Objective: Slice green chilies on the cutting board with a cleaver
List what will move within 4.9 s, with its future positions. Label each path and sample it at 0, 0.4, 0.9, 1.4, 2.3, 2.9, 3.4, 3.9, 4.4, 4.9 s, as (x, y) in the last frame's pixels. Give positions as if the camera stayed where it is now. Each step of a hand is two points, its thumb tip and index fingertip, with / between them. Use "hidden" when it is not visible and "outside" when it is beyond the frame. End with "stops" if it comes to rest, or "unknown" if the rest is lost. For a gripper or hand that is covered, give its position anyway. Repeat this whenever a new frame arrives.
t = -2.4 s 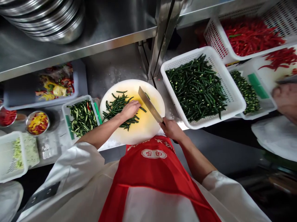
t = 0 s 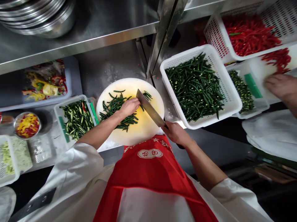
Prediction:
steel cleaver: (152, 110) (153, 111) (148, 104) (151, 113) (151, 108) (149, 102) (153, 109) (149, 106) (150, 111) (152, 107)
green chili: hidden hidden hidden (129, 99) (141, 105) (139, 102) hidden hidden hidden hidden
green chili: hidden hidden hidden hidden hidden (127, 98) (140, 105) (140, 104) hidden hidden
green chili: (119, 91) (119, 91) (119, 91) (119, 91) (119, 91) (119, 91) (119, 91) (119, 91) (122, 91) (131, 85)
left hand: (139, 105)/(139, 107) (139, 105)/(139, 108) (139, 105)/(139, 108) (128, 100)/(127, 100) (138, 102)/(139, 105) (127, 93)/(128, 94) (137, 102)/(139, 104) (139, 104)/(139, 107) (119, 91)/(122, 92) (129, 89)/(131, 89)
right hand: (162, 127)/(166, 131) (163, 126)/(165, 130) (158, 120)/(161, 123) (162, 128)/(164, 133) (162, 125)/(166, 129) (158, 120)/(161, 124) (162, 125)/(166, 130) (158, 122)/(161, 126) (160, 126)/(163, 130) (160, 124)/(163, 129)

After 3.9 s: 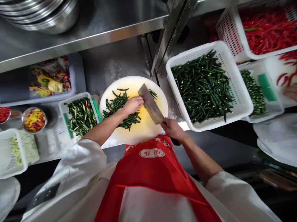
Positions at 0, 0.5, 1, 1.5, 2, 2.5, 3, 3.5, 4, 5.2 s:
steel cleaver: (152, 106) (153, 111) (155, 107) (155, 107) (155, 108) (155, 109) (150, 100) (155, 108) stops
green chili: (123, 89) (125, 89) (135, 84) (137, 85) (142, 102) (144, 104) (142, 103) hidden hidden hidden
left hand: (142, 103)/(142, 107) (123, 89)/(125, 90) (132, 88)/(134, 87) (136, 87)/(137, 87) (140, 103)/(141, 104) (142, 102)/(141, 105) (138, 101)/(139, 104) (138, 104)/(139, 106) (142, 103)/(142, 106) (142, 105)/(143, 106)
right hand: (161, 123)/(164, 127) (163, 127)/(166, 131) (163, 125)/(166, 129) (162, 126)/(164, 130) (162, 126)/(164, 130) (166, 125)/(168, 129) (159, 118)/(161, 121) (165, 124)/(167, 129) (167, 127)/(170, 131) (165, 125)/(167, 130)

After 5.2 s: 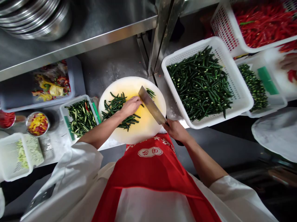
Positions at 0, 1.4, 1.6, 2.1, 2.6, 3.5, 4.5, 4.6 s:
steel cleaver: (153, 107) (151, 112) (157, 110) (156, 121) (157, 116) (153, 110) (150, 106) (151, 106)
green chili: hidden hidden hidden (134, 94) (133, 106) (141, 107) stops
left hand: (140, 104)/(142, 105) (133, 114)/(133, 115) (135, 111)/(136, 111) (131, 96)/(132, 95) (131, 105)/(133, 105) (139, 104)/(139, 107) stops
right hand: (163, 124)/(166, 128) (164, 128)/(167, 133) (167, 127)/(171, 132) (169, 136)/(172, 141) (168, 132)/(170, 137) (166, 125)/(169, 130) (161, 123)/(164, 127) (162, 123)/(165, 128)

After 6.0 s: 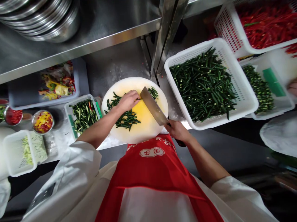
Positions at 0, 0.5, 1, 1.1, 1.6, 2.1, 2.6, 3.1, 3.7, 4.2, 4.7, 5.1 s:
steel cleaver: (155, 108) (152, 110) (148, 103) (151, 108) (154, 109) (149, 104) (152, 111) (154, 108) (148, 104) (151, 112) stops
green chili: (138, 99) (143, 106) (141, 105) hidden hidden hidden hidden hidden hidden hidden hidden hidden
green chili: hidden hidden hidden (127, 99) (143, 105) (143, 105) hidden hidden hidden hidden hidden hidden
green chili: hidden hidden hidden hidden hidden hidden (137, 105) (143, 106) (142, 107) hidden hidden hidden
left hand: (139, 100)/(139, 99) (140, 104)/(141, 106) (134, 100)/(136, 102) (127, 97)/(130, 98) (142, 105)/(143, 107) (142, 105)/(142, 108) (135, 107)/(134, 107) (142, 105)/(143, 106) (142, 104)/(141, 108) (133, 109)/(131, 110) (130, 109)/(129, 109) (139, 104)/(142, 104)
right hand: (165, 125)/(167, 129) (165, 127)/(168, 130) (159, 120)/(161, 124) (163, 125)/(165, 129) (165, 126)/(168, 130) (161, 121)/(162, 124) (165, 127)/(168, 131) (165, 125)/(168, 130) (158, 120)/(159, 123) (162, 128)/(164, 132) stops

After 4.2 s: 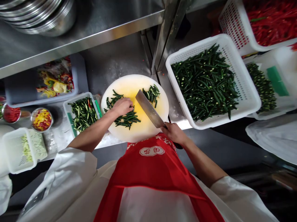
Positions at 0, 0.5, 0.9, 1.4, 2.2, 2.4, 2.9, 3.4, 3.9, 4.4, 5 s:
steel cleaver: (151, 110) (152, 109) (152, 109) (151, 107) (146, 100) (148, 110) (152, 108) (152, 107) (152, 107) (143, 97) (150, 105)
green chili: hidden hidden hidden hidden hidden hidden hidden (139, 101) (143, 106) (140, 104) hidden
left hand: (132, 108)/(130, 108) (129, 107)/(129, 107) (138, 103)/(142, 103) (140, 103)/(141, 103) (137, 101)/(138, 103) (133, 107)/(131, 108) (133, 102)/(135, 102) (136, 99)/(138, 99) (140, 103)/(140, 105) (137, 101)/(138, 103) (137, 100)/(133, 102)
right hand: (162, 127)/(164, 131) (162, 126)/(164, 130) (161, 126)/(163, 130) (162, 124)/(165, 129) (158, 117)/(159, 120) (161, 125)/(164, 129) (163, 124)/(165, 129) (162, 124)/(164, 129) (164, 123)/(167, 128) (153, 114)/(155, 117) (161, 122)/(163, 127)

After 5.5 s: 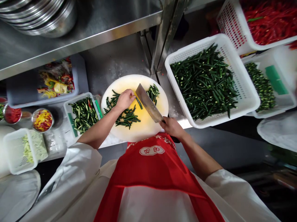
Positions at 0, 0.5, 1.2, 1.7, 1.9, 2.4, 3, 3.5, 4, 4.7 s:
steel cleaver: (149, 105) (149, 104) (149, 105) (149, 98) (154, 100) (152, 114) (152, 113) (152, 112) (147, 106) (146, 108)
green chili: hidden hidden hidden (136, 105) (139, 99) hidden hidden hidden hidden hidden
green chili: hidden hidden hidden hidden hidden hidden (134, 101) (139, 105) (139, 107) (138, 109)
left hand: (135, 95)/(133, 96) (139, 104)/(141, 103) (139, 104)/(139, 106) (134, 101)/(136, 101) (137, 98)/(139, 99) (135, 109)/(133, 110) (129, 99)/(128, 100) (138, 106)/(137, 106) (137, 105)/(137, 107) (132, 116)/(132, 116)
right hand: (160, 122)/(162, 126) (160, 120)/(162, 124) (161, 120)/(162, 123) (159, 116)/(162, 120) (163, 120)/(167, 125) (164, 130)/(166, 135) (162, 129)/(164, 133) (163, 126)/(165, 130) (157, 121)/(158, 124) (157, 123)/(159, 126)

